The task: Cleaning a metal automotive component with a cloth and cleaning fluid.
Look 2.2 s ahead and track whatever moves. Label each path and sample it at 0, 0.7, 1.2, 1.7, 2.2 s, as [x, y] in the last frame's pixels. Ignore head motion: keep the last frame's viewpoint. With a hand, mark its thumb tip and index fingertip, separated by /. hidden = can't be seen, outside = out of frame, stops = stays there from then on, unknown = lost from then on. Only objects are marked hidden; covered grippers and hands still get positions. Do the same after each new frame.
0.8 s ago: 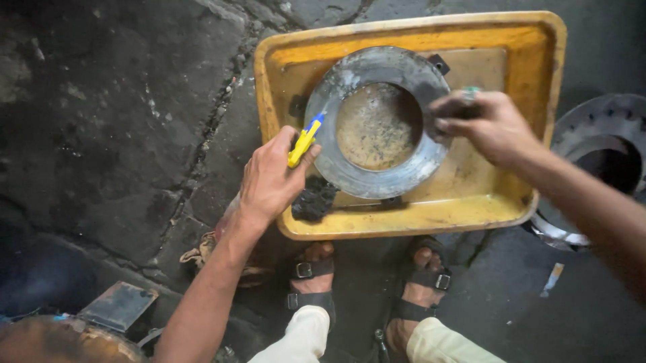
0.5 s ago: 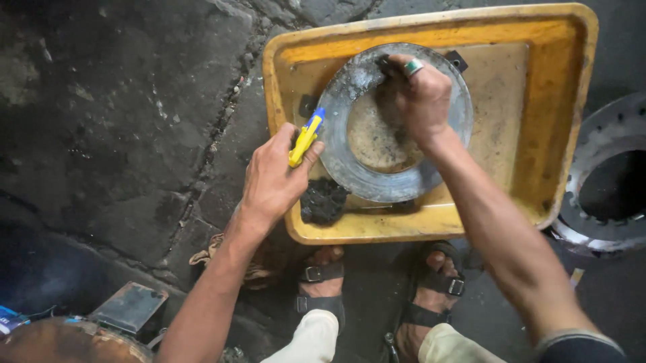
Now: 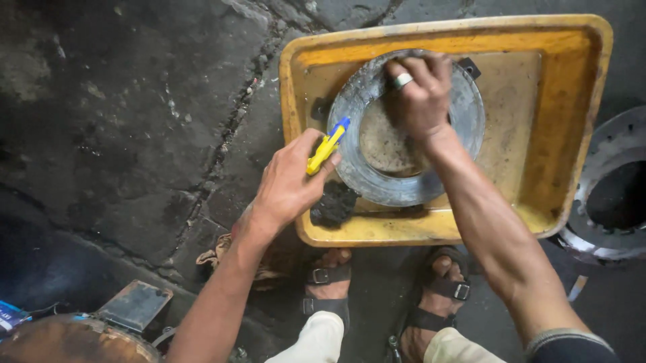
yellow and blue utility knife: [327, 147] [312, 140] [309, 140] [310, 145] [300, 147]
small dark scrubbing cloth: [391, 75] [361, 81] [363, 80] [363, 85] hidden
left hand: [337, 156]/[321, 142] [332, 152]/[315, 142] [329, 151]/[312, 141] [322, 155]/[312, 142] [312, 158]/[304, 141]
right hand: [378, 91]/[374, 78] [376, 100]/[366, 88] [371, 91]/[361, 79] [369, 93]/[357, 81] [366, 102]/[356, 90]

